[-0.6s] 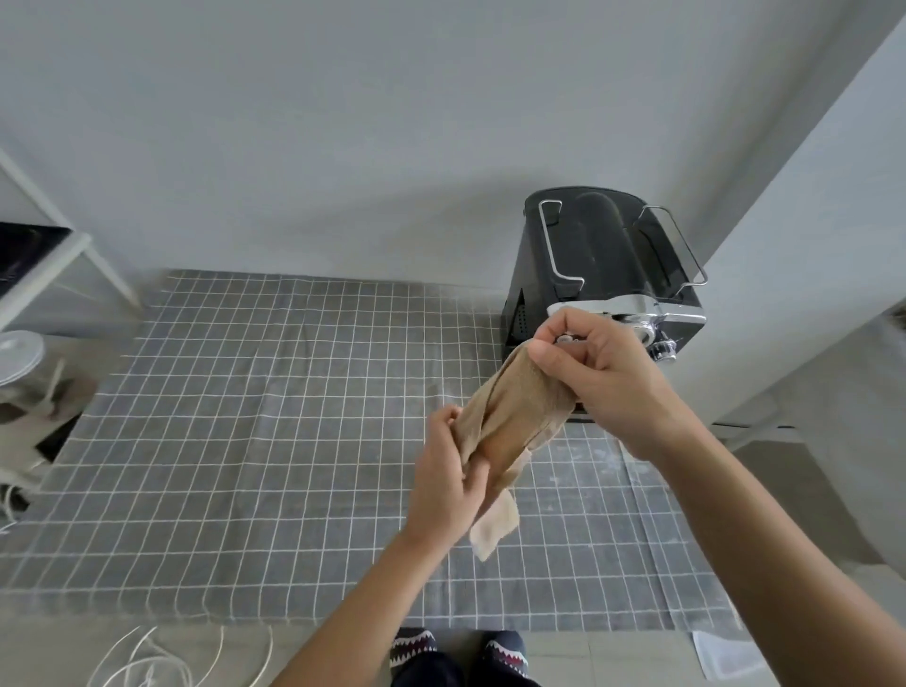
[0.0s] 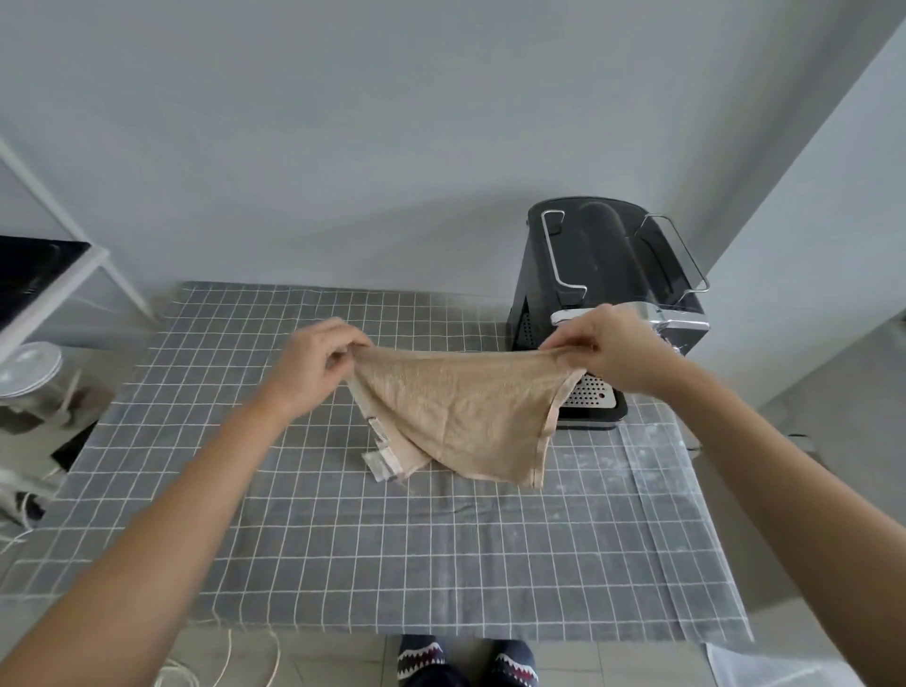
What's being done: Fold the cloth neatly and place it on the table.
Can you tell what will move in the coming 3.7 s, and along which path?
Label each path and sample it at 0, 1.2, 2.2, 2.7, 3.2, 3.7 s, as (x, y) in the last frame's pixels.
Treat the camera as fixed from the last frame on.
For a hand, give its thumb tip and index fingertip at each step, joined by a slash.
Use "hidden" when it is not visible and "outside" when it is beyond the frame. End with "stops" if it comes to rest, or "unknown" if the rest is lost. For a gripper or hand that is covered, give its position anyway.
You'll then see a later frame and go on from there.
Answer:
beige cloth: (464, 408) (464, 525) (415, 517) (435, 526) (641, 527) (651, 529)
left hand: (350, 357)/(371, 344) (397, 486)/(391, 458) (366, 463)/(401, 464) (451, 481)/(442, 474) (640, 482)/(645, 470) (590, 463)/(597, 445)
right hand: (566, 357)/(542, 351) (555, 493)/(552, 476) (427, 552)/(423, 557) (481, 558)/(480, 558) (700, 568)/(702, 570) (698, 560)/(698, 536)

